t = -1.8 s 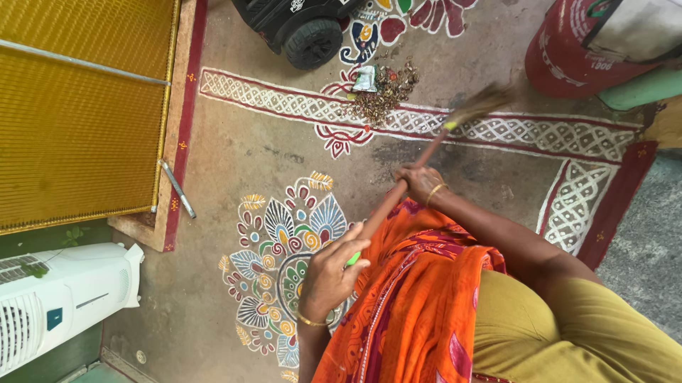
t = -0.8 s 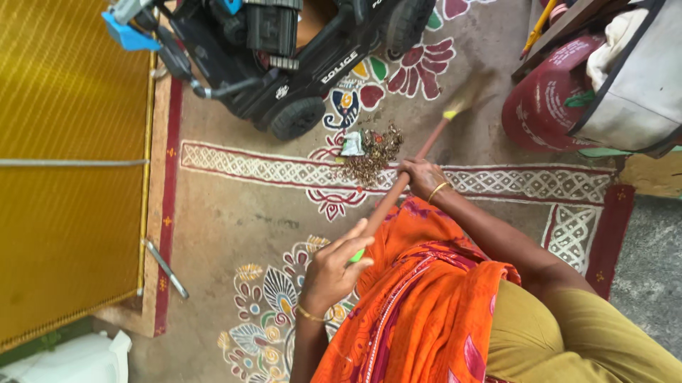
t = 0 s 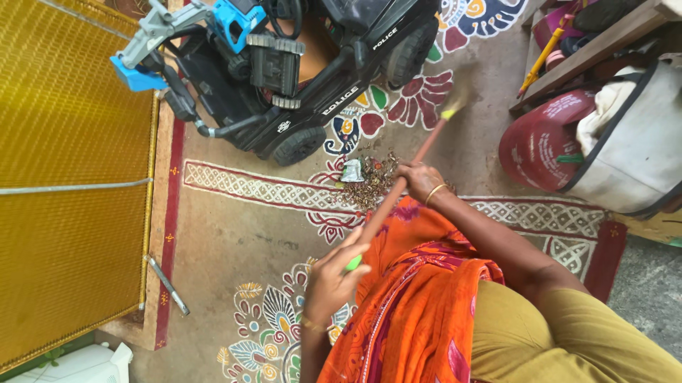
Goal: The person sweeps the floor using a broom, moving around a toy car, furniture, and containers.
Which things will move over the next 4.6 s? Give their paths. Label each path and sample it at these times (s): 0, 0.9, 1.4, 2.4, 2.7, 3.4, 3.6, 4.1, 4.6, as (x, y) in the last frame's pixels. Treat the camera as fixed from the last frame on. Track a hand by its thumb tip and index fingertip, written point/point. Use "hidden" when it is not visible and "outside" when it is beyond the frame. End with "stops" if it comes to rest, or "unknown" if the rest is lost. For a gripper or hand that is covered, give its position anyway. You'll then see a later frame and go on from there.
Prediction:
long-handled grass broom with green tip: (416, 162) (441, 112) (387, 164) (365, 237) (402, 223) (407, 199) (436, 166) (485, 41) outside
left hand: (370, 268)/(365, 244) (413, 186)/(407, 163) (390, 291)/(374, 266) outside/(345, 356) (371, 343)/(364, 312) (364, 329)/(353, 293) (382, 298)/(368, 255) (440, 205)/(447, 137) outside
right hand: (402, 181)/(397, 177) (436, 123)/(429, 122) (385, 193)/(372, 191) (372, 241)/(365, 238) (404, 221)/(397, 216) (414, 202)/(401, 196) (434, 177)/(424, 167) (465, 78)/(459, 62) outside

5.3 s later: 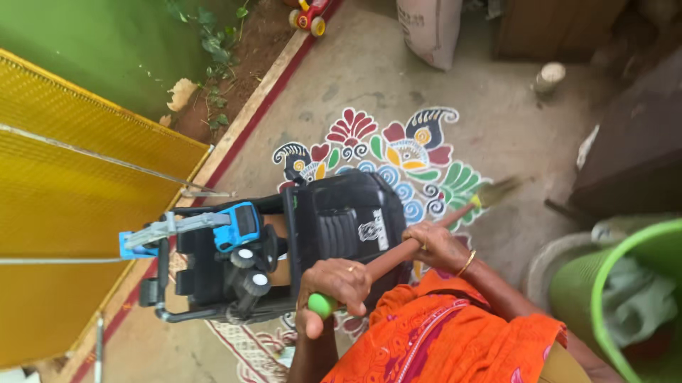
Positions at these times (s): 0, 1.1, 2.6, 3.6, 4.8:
long-handled grass broom with green tip: (416, 243) outside outside outside outside
left hand: (305, 339)/(357, 312) outside outside outside outside
right hand: (409, 255)/(406, 237) (371, 52)/(362, 43) outside outside outside

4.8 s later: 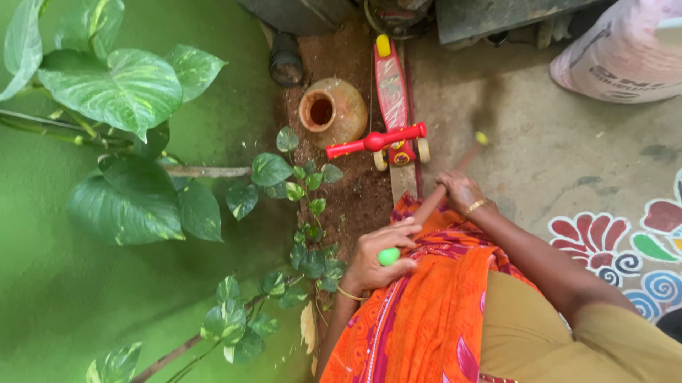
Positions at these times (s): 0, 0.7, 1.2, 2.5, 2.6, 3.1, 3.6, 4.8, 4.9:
long-handled grass broom with green tip: (439, 194) (456, 183) (559, 237) (608, 259) (599, 257) outside outside outside outside
left hand: (417, 268)/(412, 249) (454, 276)/(443, 259) (503, 334)/(498, 313) outside/(557, 367) (573, 379)/(558, 349) (629, 377)/(620, 346) outside outside outside
right hand: (441, 204)/(437, 183) (450, 173)/(445, 169) (536, 225)/(528, 218) (557, 242)/(552, 235) (548, 246)/(542, 234) (644, 260)/(641, 252) outside outside outside

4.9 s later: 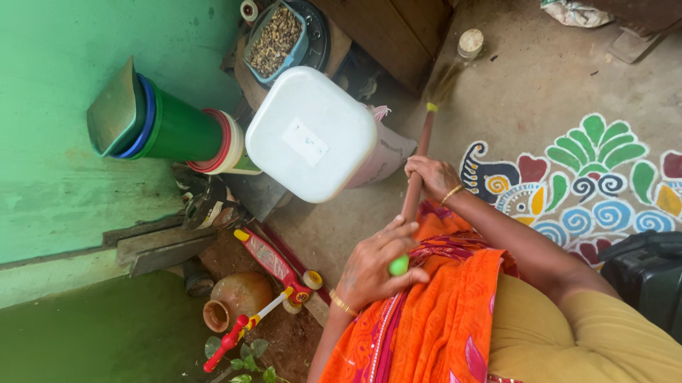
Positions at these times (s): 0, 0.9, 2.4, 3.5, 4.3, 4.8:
long-handled grass broom with green tip: (419, 162) (462, 117) outside outside outside outside
left hand: (427, 283)/(412, 248) (459, 227)/(452, 197) outside outside outside outside
right hand: (413, 180)/(411, 173) (446, 141)/(448, 136) (453, 19)/(442, 16) outside outside outside

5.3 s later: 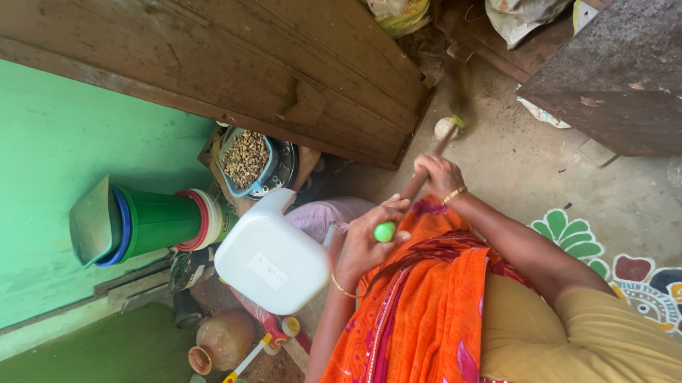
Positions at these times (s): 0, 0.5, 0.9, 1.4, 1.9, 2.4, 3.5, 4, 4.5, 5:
long-handled grass broom with green tip: (432, 160) (421, 177) (446, 205) (399, 237) (441, 253) (424, 246) (438, 243) (437, 184) (411, 151) (422, 159)
left hand: (414, 238)/(403, 221) (384, 303)/(369, 277) (406, 266)/(400, 247) (329, 349)/(322, 325) (381, 327)/(383, 307) (356, 341)/(350, 312) (367, 286)/(365, 262) (407, 219)/(403, 205) (419, 160)/(417, 153) (445, 152)/(441, 152)
right hand: (419, 165)/(421, 168) (397, 175)/(404, 176) (438, 195)/(437, 200) (388, 233)/(392, 234) (429, 247)/(431, 248) (413, 241)/(412, 242) (431, 242)/(428, 236) (420, 205)/(420, 194) (453, 190)/(457, 169) (476, 162)/(482, 152)

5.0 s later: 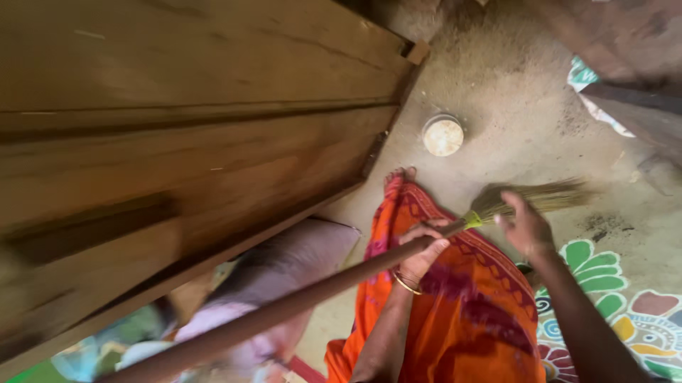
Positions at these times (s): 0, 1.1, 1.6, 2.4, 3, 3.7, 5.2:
long-handled grass broom with green tip: (410, 248) (391, 182) (399, 170) (397, 179) (397, 182) (398, 182) (404, 175)
crumpled white sack with green print: (595, 98) (595, 98) (595, 98) (595, 98) (584, 111) (590, 115) (548, 132)
left hand: (451, 240)/(444, 235) (411, 177)/(414, 178) (409, 170)/(411, 164) (383, 204)/(396, 161) (382, 204)/(396, 164) (379, 200)/(393, 164) (383, 188)/(404, 156)
right hand: (496, 216)/(507, 193) (496, 84)/(513, 51) (551, 109)/(586, 76) (535, 136)/(552, 116) (546, 129)/(547, 123) (574, 122)/(575, 122) (551, 144)/(532, 137)

